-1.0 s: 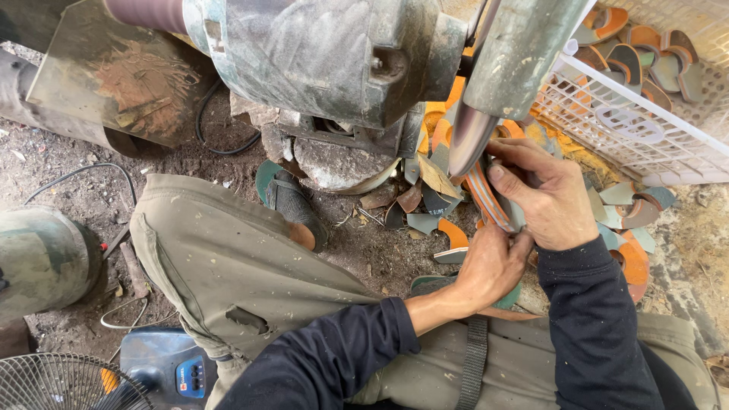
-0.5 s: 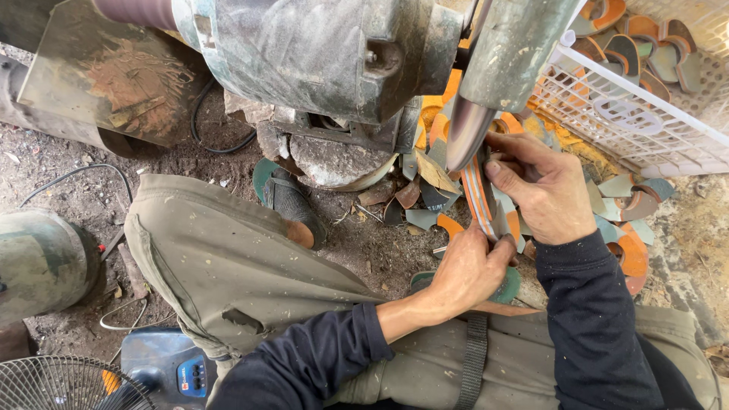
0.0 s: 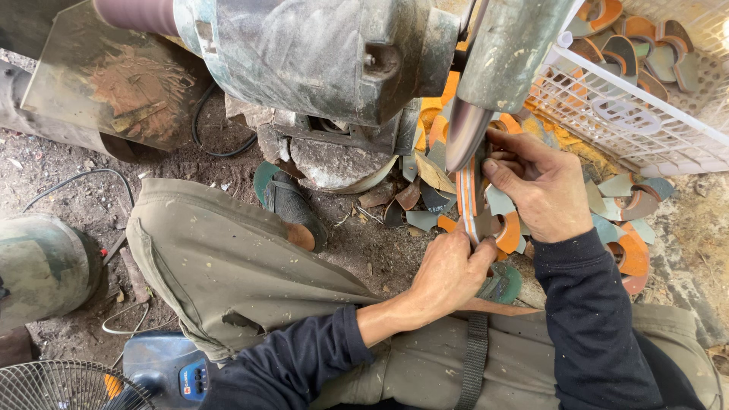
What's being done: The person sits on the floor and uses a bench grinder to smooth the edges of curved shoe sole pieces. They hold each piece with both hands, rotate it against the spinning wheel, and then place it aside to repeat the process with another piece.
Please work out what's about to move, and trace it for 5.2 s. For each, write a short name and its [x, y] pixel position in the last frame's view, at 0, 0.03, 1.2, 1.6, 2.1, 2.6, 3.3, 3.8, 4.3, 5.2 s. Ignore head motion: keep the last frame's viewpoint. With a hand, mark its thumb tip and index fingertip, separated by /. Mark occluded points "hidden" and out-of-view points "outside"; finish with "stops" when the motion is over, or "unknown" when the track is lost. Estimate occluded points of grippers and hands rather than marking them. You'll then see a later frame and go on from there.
curved orange and grey layered sole piece: [472, 196] [472, 196] [464, 186] [466, 183] [470, 177] [471, 174] [461, 182] [499, 169] [495, 151] [509, 127]
left hand: [489, 242]/[489, 231] [488, 242]/[488, 231] [478, 230]/[466, 234] [475, 224]/[466, 230] [478, 214]/[476, 223] [479, 204]/[467, 219] [435, 200]/[420, 164] [483, 197]/[488, 199] [482, 177]/[480, 186] [488, 169]/[494, 179]
right hand: [489, 168]/[490, 138] [489, 168]/[490, 137] [487, 154]/[490, 124] [489, 147]/[494, 120] [494, 134]/[496, 114] [496, 129]/[500, 109] [499, 218]/[497, 191] [543, 152]/[523, 153] [539, 139]/[515, 143] [538, 113]/[522, 128]

